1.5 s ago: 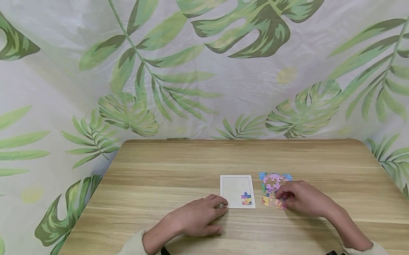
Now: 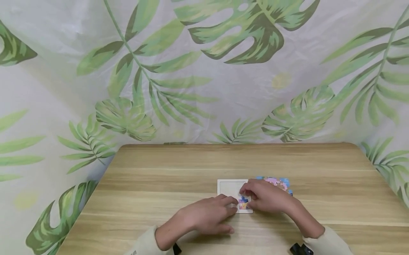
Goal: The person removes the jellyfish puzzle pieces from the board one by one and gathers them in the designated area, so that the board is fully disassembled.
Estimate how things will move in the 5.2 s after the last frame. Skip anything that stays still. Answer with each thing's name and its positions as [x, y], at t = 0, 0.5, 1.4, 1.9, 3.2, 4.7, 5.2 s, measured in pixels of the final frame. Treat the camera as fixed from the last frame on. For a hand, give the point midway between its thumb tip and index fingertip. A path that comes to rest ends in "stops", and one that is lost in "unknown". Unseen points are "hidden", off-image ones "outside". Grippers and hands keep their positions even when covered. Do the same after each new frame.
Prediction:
blue and yellow corner puzzle piece: [243, 203] [243, 203] [243, 203] [244, 204] [247, 202] [287, 210] [293, 209]
right hand: [237, 199] [236, 200] [235, 202] [235, 204] [239, 198] [278, 204] [283, 203]

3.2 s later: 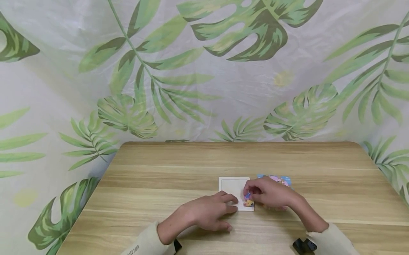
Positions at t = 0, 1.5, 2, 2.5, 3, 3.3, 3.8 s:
blue and yellow corner puzzle piece: [249, 200] [289, 208] [294, 207] stops
right hand: [240, 196] [279, 202] stops

